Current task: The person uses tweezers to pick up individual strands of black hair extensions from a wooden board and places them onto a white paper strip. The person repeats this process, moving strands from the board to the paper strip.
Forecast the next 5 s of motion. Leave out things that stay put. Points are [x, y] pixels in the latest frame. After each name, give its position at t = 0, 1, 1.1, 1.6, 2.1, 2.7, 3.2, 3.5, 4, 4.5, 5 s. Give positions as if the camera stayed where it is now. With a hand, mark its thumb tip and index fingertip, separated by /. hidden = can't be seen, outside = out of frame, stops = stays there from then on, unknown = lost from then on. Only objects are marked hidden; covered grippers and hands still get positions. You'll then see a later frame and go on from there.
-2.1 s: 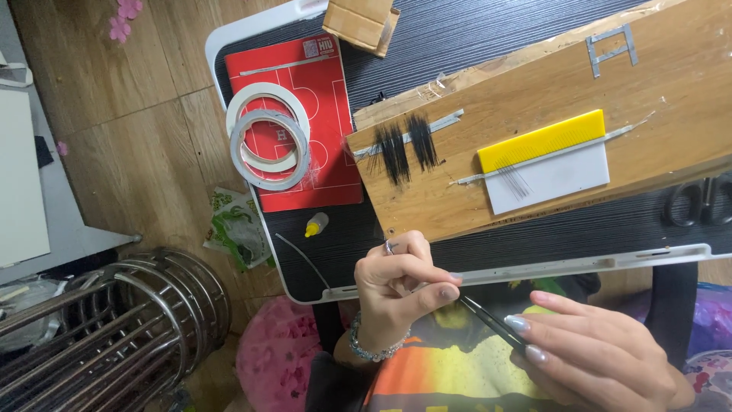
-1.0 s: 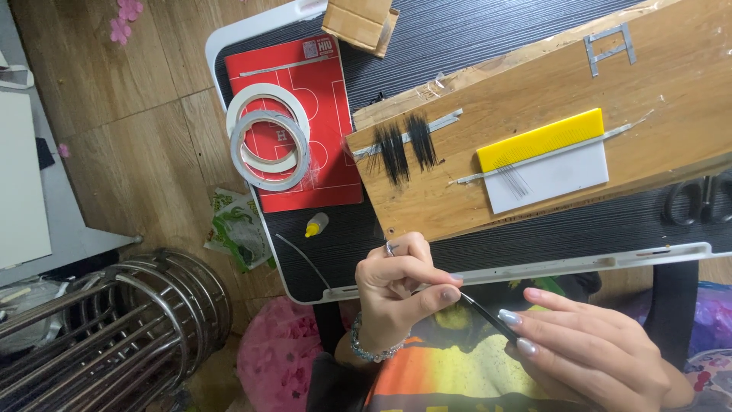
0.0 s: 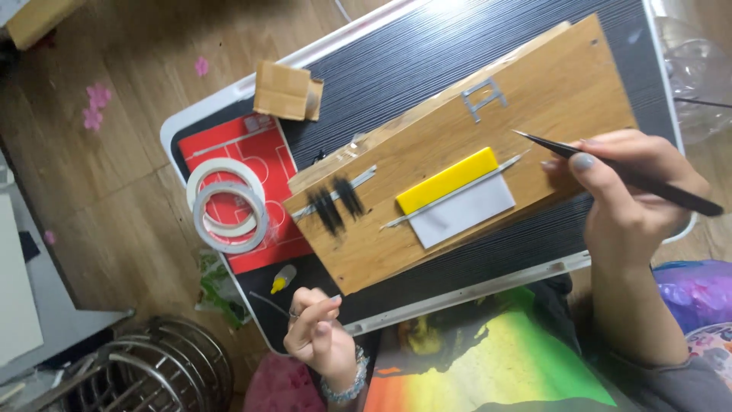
black tweezers: [620, 172] [612, 149] [609, 150] [595, 173] [573, 187] [582, 195] [581, 194] [573, 195] [574, 202] [608, 240] [587, 295]
wooden work board: [467, 165] [460, 165] [461, 166] [458, 165] [464, 165] [465, 165] [455, 172] [454, 173] [453, 173] [454, 170] [459, 155]
left hand: [322, 319]/[336, 299] [326, 302]/[340, 287] [327, 299]/[339, 286] [343, 284]/[329, 278] [346, 283]/[324, 268] [347, 282]/[329, 274] [340, 284]/[321, 276] [340, 285]/[322, 277] [339, 285]/[322, 276] [340, 282]/[327, 275] [364, 296]/[340, 301]
right hand: [580, 152]/[588, 152] [561, 131]/[572, 130] [563, 132]/[572, 134] [551, 150]/[558, 149] [548, 177]/[540, 158] [543, 165]/[549, 169] [547, 171]/[546, 174] [534, 171]/[546, 171] [541, 178]/[546, 177] [566, 229]/[568, 220] [563, 308]/[575, 286]

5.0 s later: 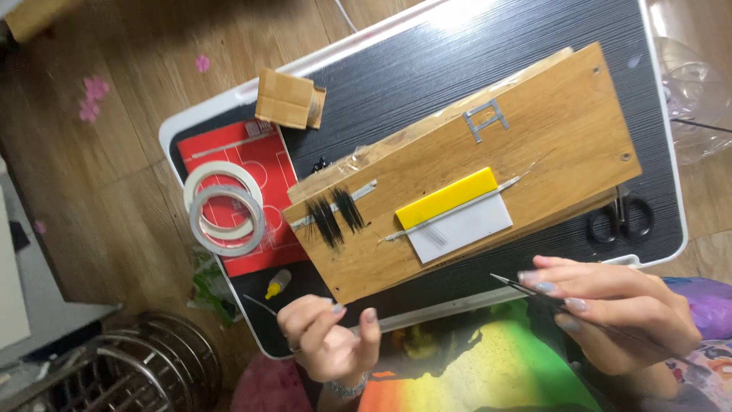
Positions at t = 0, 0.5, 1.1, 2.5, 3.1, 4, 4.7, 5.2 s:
black tweezers: [589, 320] [548, 290] [539, 284] [535, 284] [535, 283] [532, 281] [498, 304] [421, 300]
left hand: [365, 309]/[341, 314] [433, 261]/[403, 245] [424, 248]/[397, 239] [426, 250]/[399, 236] [428, 252]/[401, 232] [458, 272]/[430, 221] [382, 335]/[368, 324] [366, 292]/[348, 305]
right hand: [564, 331]/[578, 311] [523, 282]/[519, 273] [517, 278]/[513, 265] [510, 275]/[507, 264] [509, 275]/[507, 266] [512, 279]/[509, 264] [472, 297]/[477, 284] [399, 290]/[401, 282]

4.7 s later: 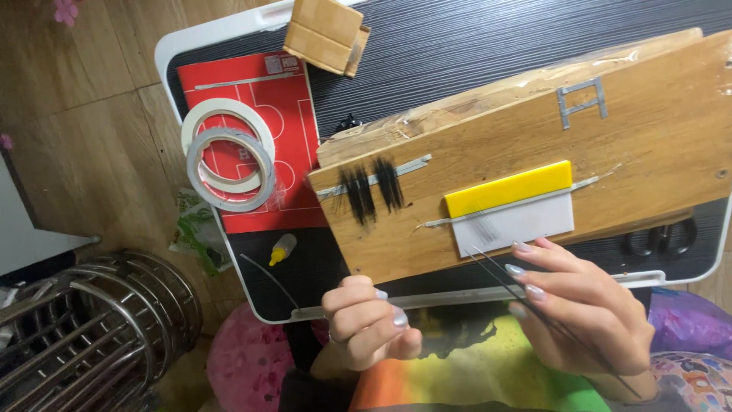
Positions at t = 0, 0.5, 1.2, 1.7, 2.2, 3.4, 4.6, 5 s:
black tweezers: [551, 322] [464, 304] [452, 293] [480, 308] [462, 297] [499, 297] [700, 243] [642, 301]
left hand: [414, 338]/[396, 321] [388, 279]/[367, 291] [387, 280]/[369, 284] [388, 279]/[370, 283] [387, 279]/[371, 283] [384, 279]/[368, 281] [389, 282]/[376, 300] [487, 289]/[444, 278]
right hand: [517, 307]/[529, 296] [436, 287]/[443, 280] [433, 275]/[435, 273] [452, 288]/[459, 289] [433, 272]/[438, 273] [476, 272]/[484, 277] [649, 205]/[659, 212] [596, 282]/[602, 275]

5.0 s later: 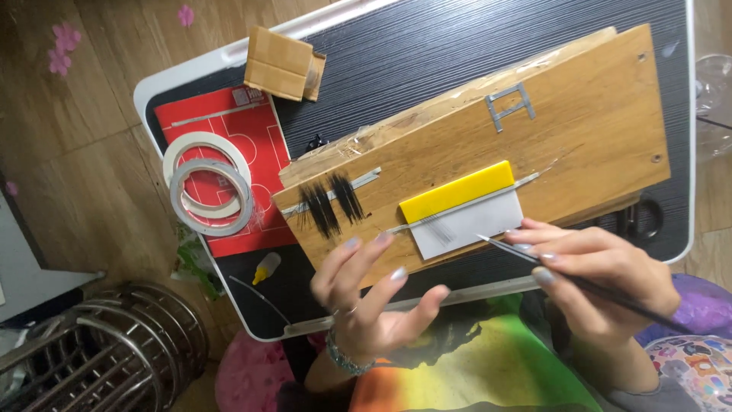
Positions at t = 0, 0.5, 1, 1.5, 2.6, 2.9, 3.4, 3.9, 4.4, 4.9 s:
black tweezers: [586, 286] [557, 289] [559, 288] [559, 288] [559, 285] [573, 273] [495, 304] [419, 291] [415, 288] [425, 295]
left hand: [443, 287]/[397, 281] [443, 251]/[408, 239] [441, 248]/[405, 237] [441, 247]/[408, 233] [446, 248]/[434, 214] [449, 267]/[423, 222] [363, 317]/[347, 322] [359, 288]/[344, 293] stops
right hand: [548, 272]/[546, 265] [526, 283]/[524, 271] [529, 282]/[522, 268] [524, 279]/[521, 269] [523, 277]/[524, 269] [539, 265]/[551, 254] [467, 292]/[473, 282] [399, 272]/[401, 272] [398, 269]/[398, 269] [404, 272]/[407, 275]

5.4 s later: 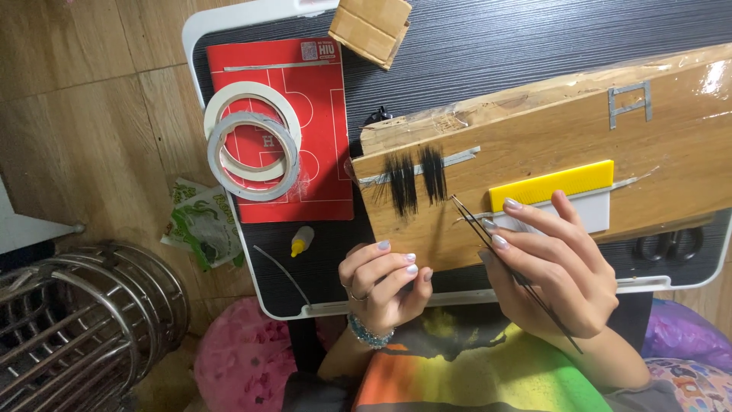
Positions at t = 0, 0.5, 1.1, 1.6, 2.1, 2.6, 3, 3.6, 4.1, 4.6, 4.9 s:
black tweezers: [516, 275] [517, 276] [583, 282] outside outside outside [642, 302] [639, 300] [638, 297] [638, 293] [636, 290]
left hand: [424, 269]/[412, 273] [426, 270]/[412, 273] [425, 268]/[412, 272] [426, 265]/[416, 270] [425, 266]/[415, 268] [424, 264]/[418, 270] [505, 268]/[487, 266] [522, 243]/[502, 226] stops
right hand: [490, 249]/[494, 251] [492, 250]/[497, 252] [544, 256]/[555, 257] [710, 207]/[726, 213] [697, 183]/[708, 196] [682, 245]/[702, 242] [601, 282]/[619, 276] [599, 291]/[611, 276] [598, 287]/[611, 275] [603, 281]/[607, 273] [595, 275]/[602, 270]

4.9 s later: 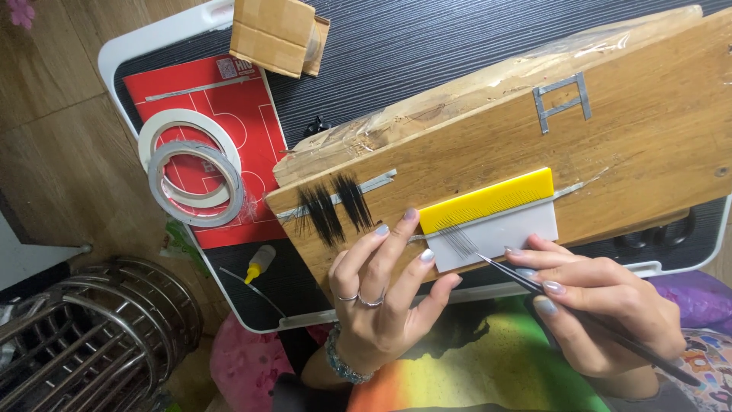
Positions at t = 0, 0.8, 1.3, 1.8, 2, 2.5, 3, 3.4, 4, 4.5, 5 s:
black tweezers: [586, 317] [588, 318] [586, 315] [588, 316] [588, 316] [586, 316] [574, 309] [555, 301] [555, 301] [551, 301] [548, 388]
left hand: [453, 273]/[425, 262] [454, 272]/[425, 262] [454, 272]/[426, 261] [454, 273]/[427, 260] [453, 271]/[432, 254] [452, 269]/[456, 234] [446, 268]/[442, 246] [449, 270]/[426, 244] [448, 271]/[427, 245] [447, 273]/[426, 247] [445, 370]/[439, 348]
right hand: [546, 297]/[549, 296] [553, 301]/[554, 300] [546, 297]/[549, 296] [546, 294]/[550, 295] [548, 295]/[551, 295] [545, 294]/[551, 294] [541, 297]/[546, 285] [523, 290]/[524, 277] [522, 284]/[523, 276] [526, 290]/[529, 277] [476, 376]/[480, 360]

